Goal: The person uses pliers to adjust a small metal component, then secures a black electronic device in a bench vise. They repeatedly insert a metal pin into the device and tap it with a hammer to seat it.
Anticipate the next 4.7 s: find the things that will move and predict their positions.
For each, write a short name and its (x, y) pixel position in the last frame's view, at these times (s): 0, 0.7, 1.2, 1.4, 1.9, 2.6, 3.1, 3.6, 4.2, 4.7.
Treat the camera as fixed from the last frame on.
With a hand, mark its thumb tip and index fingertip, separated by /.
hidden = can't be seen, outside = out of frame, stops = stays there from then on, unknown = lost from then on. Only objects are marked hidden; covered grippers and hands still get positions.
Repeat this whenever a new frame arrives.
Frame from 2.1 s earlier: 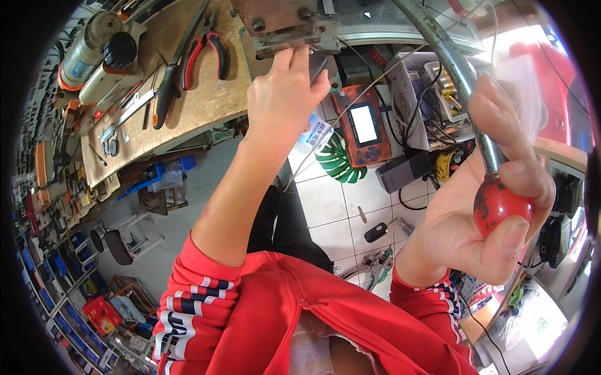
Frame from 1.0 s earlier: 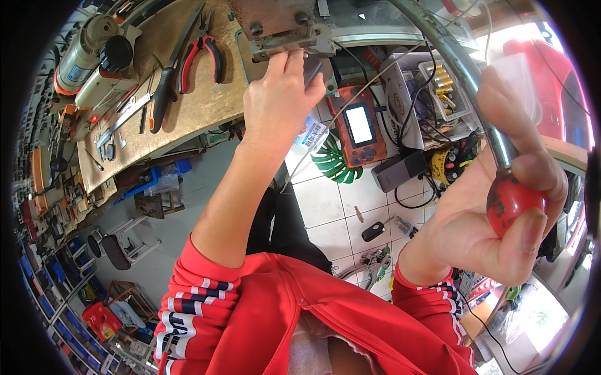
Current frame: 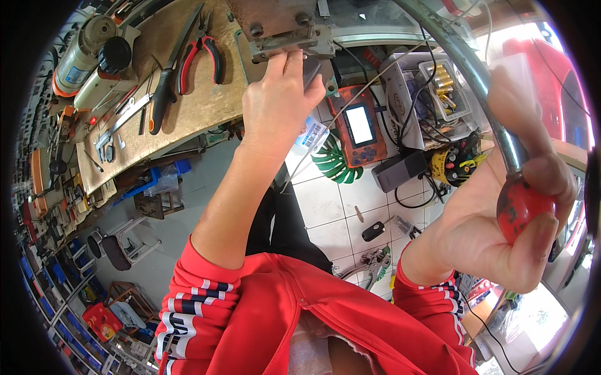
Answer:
metal press lever with red ball knob: (480, 84) (490, 80) (471, 85) (469, 85) (471, 84) (517, 59) stops
right hand: (544, 229)/(535, 149) (563, 215)/(561, 137) (535, 226)/(535, 157) (531, 229)/(528, 160) (533, 233)/(527, 163) (526, 71)/(497, 15) (318, 61)/(316, 28) (318, 60)/(314, 50) (314, 56)/(318, 52) (312, 57)/(316, 52)

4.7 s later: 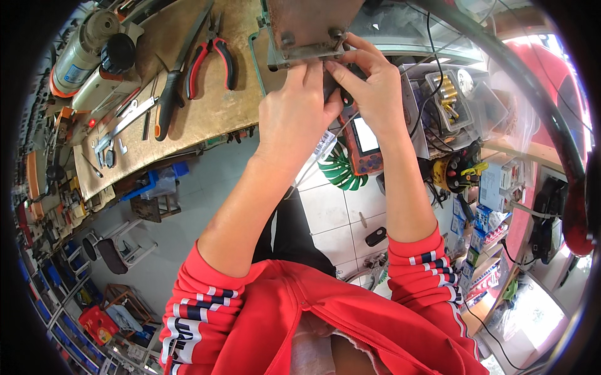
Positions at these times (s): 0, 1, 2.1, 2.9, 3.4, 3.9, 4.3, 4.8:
black car key fob with barcode tag: (329, 84) (307, 106) (314, 103) stops
left hand: (330, 92)/(317, 62) (313, 114)/(301, 84) (314, 108)/(305, 82) (316, 103)/(306, 75) (312, 108)/(304, 81) (311, 108)/(301, 79) (314, 108)/(300, 82) (317, 109)/(302, 81)
right hand: (329, 67)/(332, 62) (316, 89)/(321, 78) (322, 81)/(324, 72) (325, 75)/(327, 67) stops

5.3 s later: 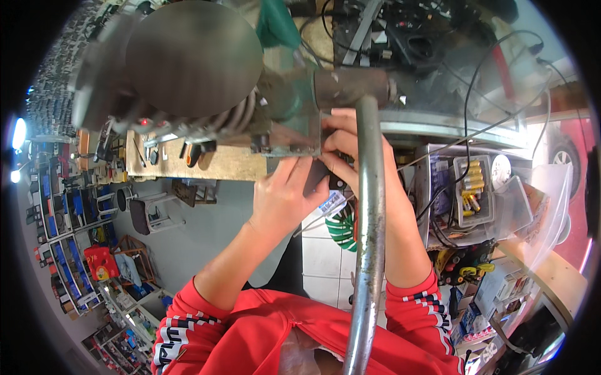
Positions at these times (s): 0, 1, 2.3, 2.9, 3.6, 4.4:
metal press lever with red ball knob: (372, 230) (372, 230) (424, 258) (419, 253) (424, 259) (418, 255)
black car key fob with barcode tag: (316, 175) (317, 175) (329, 159) stops
left hand: (320, 179)/(310, 154) (321, 180)/(310, 151) (329, 164)/(320, 139) stops
right hand: (328, 155)/(322, 139) (329, 153)/(327, 143) (381, 347)/(383, 326) (374, 342)/(384, 320) (380, 340)/(387, 326) (372, 337)/(387, 318)

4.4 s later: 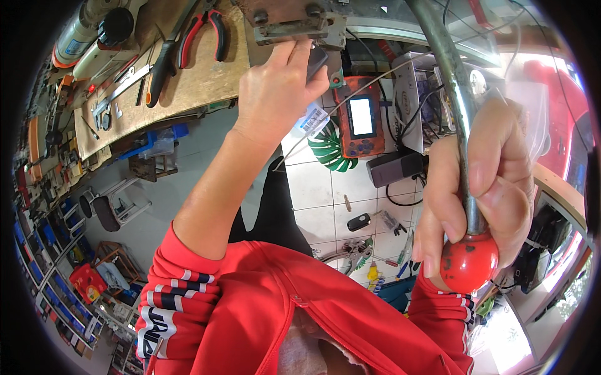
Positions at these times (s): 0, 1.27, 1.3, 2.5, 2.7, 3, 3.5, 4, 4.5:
metal press lever with red ball knob: (463, 114) (414, 110) stops
black car key fob with barcode tag: (316, 62) (304, 76) stops
left hand: (320, 68)/(304, 42) (305, 81)/(294, 55) (304, 82)/(293, 55) (307, 83)/(297, 48) (307, 83)/(297, 49) (307, 81)/(296, 49) (309, 84)/(295, 57) stops
right hand: (489, 182)/(483, 164) (363, 61)/(364, 45) (349, 61)/(352, 44) (317, 55)/(319, 44) (317, 54)/(321, 43) (316, 55)/(320, 45) (315, 58)/(319, 44) (313, 55)/(319, 42) (318, 56)/(319, 40)

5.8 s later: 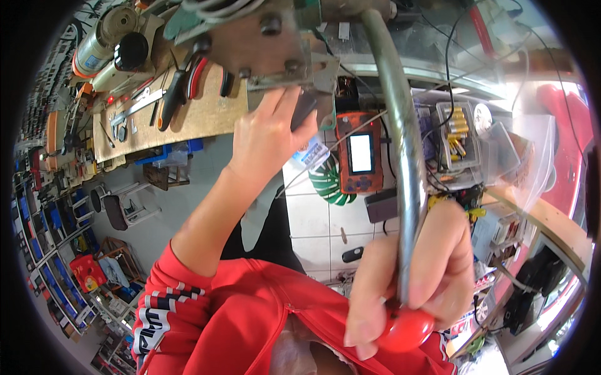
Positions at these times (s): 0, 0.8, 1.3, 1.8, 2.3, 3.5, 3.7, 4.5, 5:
metal press lever with red ball knob: (409, 173) (430, 173) (430, 175) (431, 178) (431, 182) (428, 184) (428, 186) (421, 187) (414, 185)
black car key fob with barcode tag: (303, 108) (317, 98) stops
left hand: (310, 114)/(296, 90) (317, 102)/(305, 79) stops
right hand: (410, 310)/(412, 285) (457, 262)/(449, 265) unknown

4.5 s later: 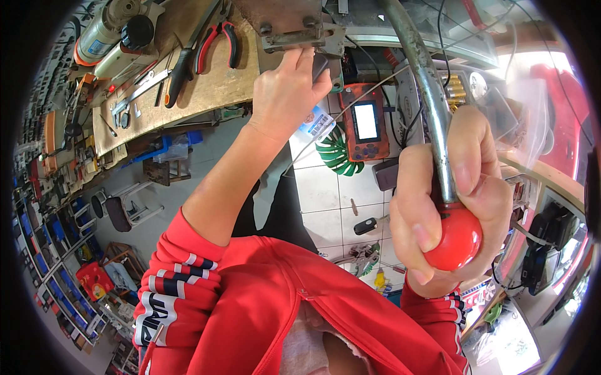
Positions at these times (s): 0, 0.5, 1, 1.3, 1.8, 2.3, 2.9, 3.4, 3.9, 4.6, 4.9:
metal press lever with red ball knob: (436, 111) (431, 114) (432, 117) (431, 113) (428, 110) (379, 100) (397, 113) (391, 114) (443, 91) (387, 33) (387, 33)
black car key fob with barcode tag: (320, 66) (320, 66) (321, 67) (320, 67) (320, 67) (314, 69) (318, 70) (320, 71) (319, 71) (339, 84) (352, 79)
left hand: (323, 71)/(307, 50) (324, 72)/(309, 50) (324, 72)/(309, 52) (323, 72)/(309, 51) (323, 74)/(308, 52) (317, 76)/(305, 51) (320, 76)/(311, 50) (322, 76)/(312, 52) (322, 76)/(312, 50) (335, 87)/(322, 69) (345, 86)/(334, 65)
right hand: (478, 177)/(465, 170) (468, 179)/(455, 172) (462, 182)/(451, 177) (461, 179)/(452, 175) (456, 177)/(449, 178) (412, 187)/(409, 189) (432, 183)/(413, 78) (410, 161)/(406, 92) (526, 113)/(439, 40) (317, 59)/(343, 25) (337, 42)/(363, 12)

